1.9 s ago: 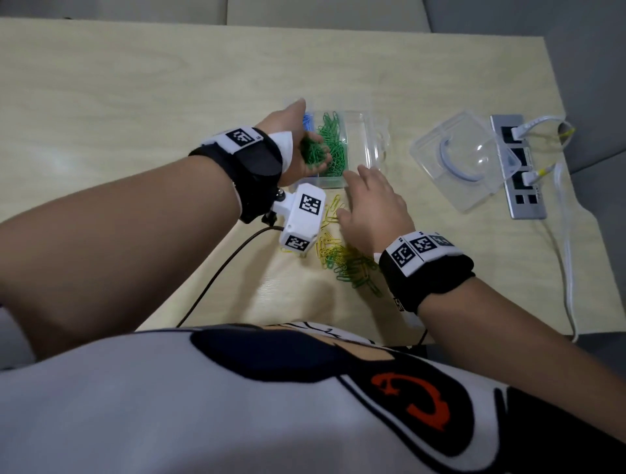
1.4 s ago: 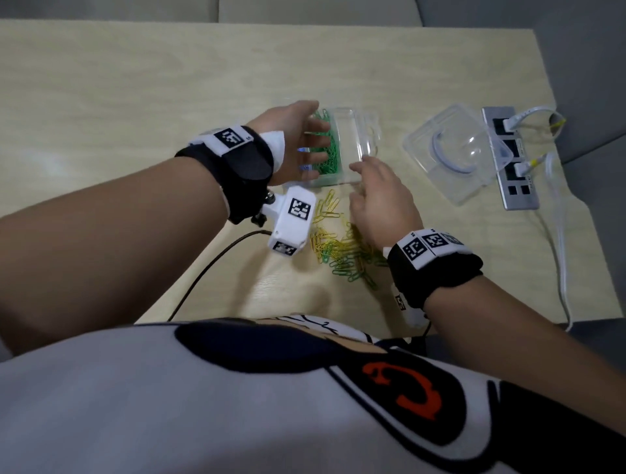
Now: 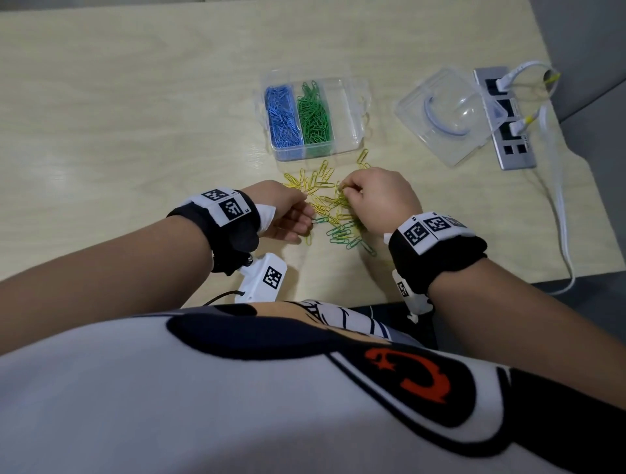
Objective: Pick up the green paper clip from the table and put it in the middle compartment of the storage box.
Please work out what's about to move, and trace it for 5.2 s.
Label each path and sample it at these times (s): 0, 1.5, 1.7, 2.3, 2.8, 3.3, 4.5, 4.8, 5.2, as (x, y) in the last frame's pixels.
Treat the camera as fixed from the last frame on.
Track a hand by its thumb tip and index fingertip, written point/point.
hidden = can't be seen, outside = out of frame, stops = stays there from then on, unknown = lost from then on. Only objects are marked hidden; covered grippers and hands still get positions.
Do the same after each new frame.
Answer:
bunch of green paper clips: hidden hidden (295, 202) (292, 202) (309, 203) (299, 207) (307, 212) stops
left hand: (304, 196)/(316, 215) (307, 170)/(318, 192) (300, 174)/(313, 196) (300, 180)/(312, 198) (315, 176)/(327, 199) (312, 190)/(318, 201) (303, 168)/(326, 212) stops
right hand: (349, 183)/(339, 186) (310, 190)/(308, 188) (327, 196)/(331, 196) (338, 198)/(334, 200) (344, 204)/(332, 199) (342, 239)/(343, 236) (366, 197)/(356, 199) (357, 224)/(358, 219) (365, 222)/(360, 221)

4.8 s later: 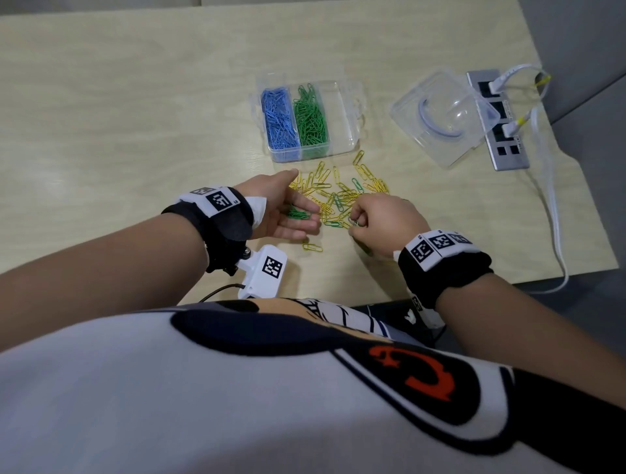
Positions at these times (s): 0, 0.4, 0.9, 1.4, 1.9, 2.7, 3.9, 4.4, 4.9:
bunch of green paper clips: (297, 213) (301, 214) (306, 213) (296, 214) (301, 211) (314, 217) (333, 220) (346, 223) (344, 215)
left hand: (296, 173)/(317, 212) (298, 173)/(319, 213) (305, 172)/(325, 213) (299, 174)/(316, 207) (304, 172)/(320, 207) (320, 179)/(335, 212) (343, 186)/(354, 217) (355, 187)/(366, 218) (353, 179)/(365, 210)
right hand: (353, 224)/(355, 220) (361, 223)/(356, 221) (353, 190)/(347, 183) (342, 200)/(346, 199) (327, 205)/(329, 208) (345, 197)/(339, 196) (368, 246)/(372, 244) (401, 200)/(389, 193) (405, 215)/(410, 214)

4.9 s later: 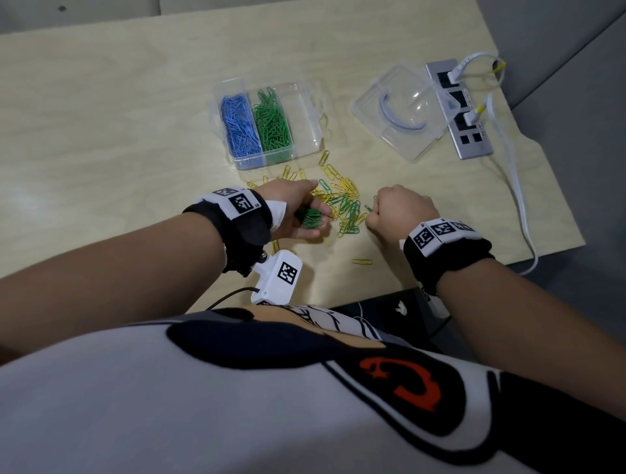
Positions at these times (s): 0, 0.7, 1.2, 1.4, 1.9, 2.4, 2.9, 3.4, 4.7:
bunch of green paper clips: (311, 218) (317, 218) (315, 217) (317, 213) (324, 207) (319, 207) (320, 204) (320, 208) (310, 205)
left hand: (317, 180)/(331, 211) (324, 180)/(337, 211) (321, 179)/(335, 209) (323, 176)/(337, 205) (328, 173)/(341, 198) (319, 170)/(335, 201) (325, 182)/(333, 195) (325, 178)/(335, 201) (307, 170)/(325, 197)
right hand: (375, 212)/(380, 210) (351, 208)/(366, 200) (361, 204)/(368, 199) (367, 208)/(367, 207) (365, 177)/(366, 185) (356, 197)/(359, 198) (371, 213)/(376, 208) (336, 201)/(334, 202) (346, 195)/(347, 194)

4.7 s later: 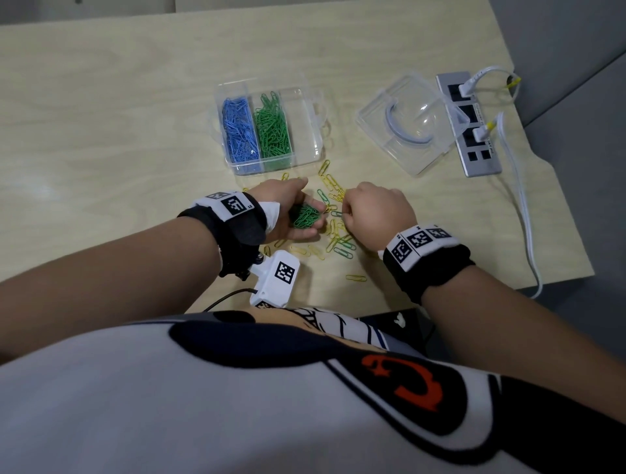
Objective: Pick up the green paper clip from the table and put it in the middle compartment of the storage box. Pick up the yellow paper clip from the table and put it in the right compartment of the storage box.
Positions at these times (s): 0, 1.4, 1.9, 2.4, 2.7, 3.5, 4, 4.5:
bunch of green paper clips: (305, 216) (293, 210) (297, 213) (292, 221) (291, 225) (254, 153) (270, 128) hidden
left hand: (305, 179)/(321, 209) (292, 172)/(308, 197) (299, 177)/(314, 201) (294, 187)/(309, 212) (293, 193)/(307, 218) (240, 114)/(268, 139) (234, 65)/(260, 116) (238, 202)/(228, 197)
right hand: (344, 208)/(346, 206) (307, 203)/(312, 202) (319, 195)/(314, 197) (355, 242)/(356, 243) (352, 244)/(357, 242) (315, 168)/(306, 143) (314, 182)/(307, 146) (386, 220)/(396, 195)

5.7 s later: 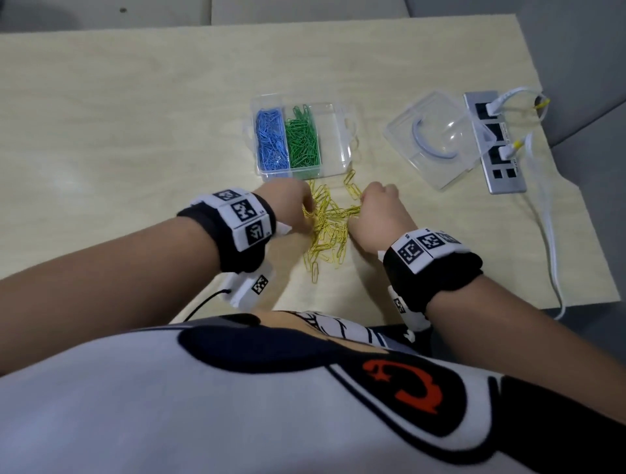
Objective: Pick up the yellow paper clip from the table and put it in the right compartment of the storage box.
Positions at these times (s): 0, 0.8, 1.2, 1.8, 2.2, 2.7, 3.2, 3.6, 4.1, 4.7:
clear plastic storage box: (302, 141) (297, 142) (290, 151) (279, 144) (272, 140) (288, 151) (298, 151) (299, 148) (298, 151) (298, 140)
bunch of yellow paper clips: hidden (340, 186) (313, 125) (275, 127) (275, 127) (275, 127) hidden hidden hidden hidden
bunch of yellow paper clips: hidden hidden hidden (311, 208) (319, 201) (348, 147) (325, 157) hidden hidden hidden
bunch of yellow paper clips: hidden hidden hidden hidden hidden hidden (349, 224) (332, 210) (355, 184) (325, 153)
left hand: (311, 223)/(309, 211) (292, 165)/(244, 114) (286, 177)/(238, 124) (277, 169)/(227, 120) (270, 166)/(220, 118) (284, 177)/(239, 124) (293, 177)/(249, 123) (293, 173)/(250, 119) (289, 176)/(251, 118) (317, 248)/(305, 192)
right hand: (350, 219)/(366, 199) (348, 196)/(342, 192) (327, 142)/(330, 133) (315, 192)/(353, 163) (328, 206)/(319, 196) (335, 142)/(329, 136) (351, 212)/(377, 182) (331, 225)/(339, 200) (347, 180)/(343, 176) (385, 201)/(385, 188)

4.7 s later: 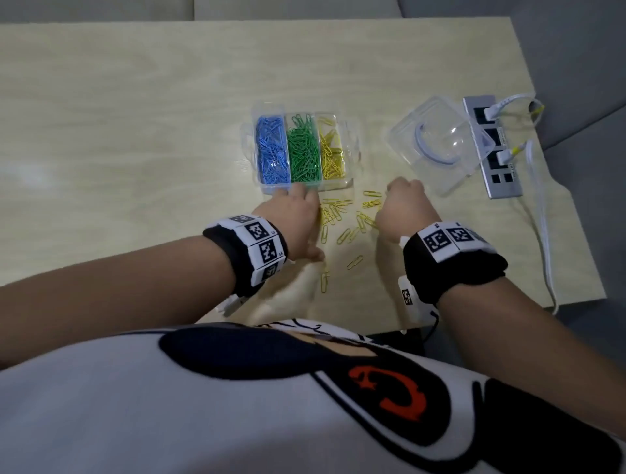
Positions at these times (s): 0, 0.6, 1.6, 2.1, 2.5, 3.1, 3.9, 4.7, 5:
bunch of yellow paper clips: (333, 210) (340, 203) (336, 155) (334, 158) hidden hidden hidden hidden hidden
bunch of yellow paper clips: hidden hidden hidden (339, 222) (330, 223) (350, 203) (337, 160) hidden hidden
bunch of yellow paper clips: hidden hidden hidden (327, 218) (323, 223) (339, 227) (334, 146) (332, 158) hidden
left hand: (326, 257)/(310, 199) (330, 213)/(323, 210) (331, 163)/(333, 161) (329, 259)/(305, 214) (314, 222)/(309, 214) (328, 241)/(318, 238) (334, 150)/(331, 147) (329, 249)/(321, 251) (323, 240)/(316, 239)
right hand: (391, 209)/(390, 194) (362, 217)/(356, 216) (380, 228)/(387, 204) (356, 218)/(345, 190) (342, 222)/(332, 217) (356, 200)/(347, 201) (368, 173)/(344, 154) (353, 230)/(348, 226) (354, 219)/(355, 216)

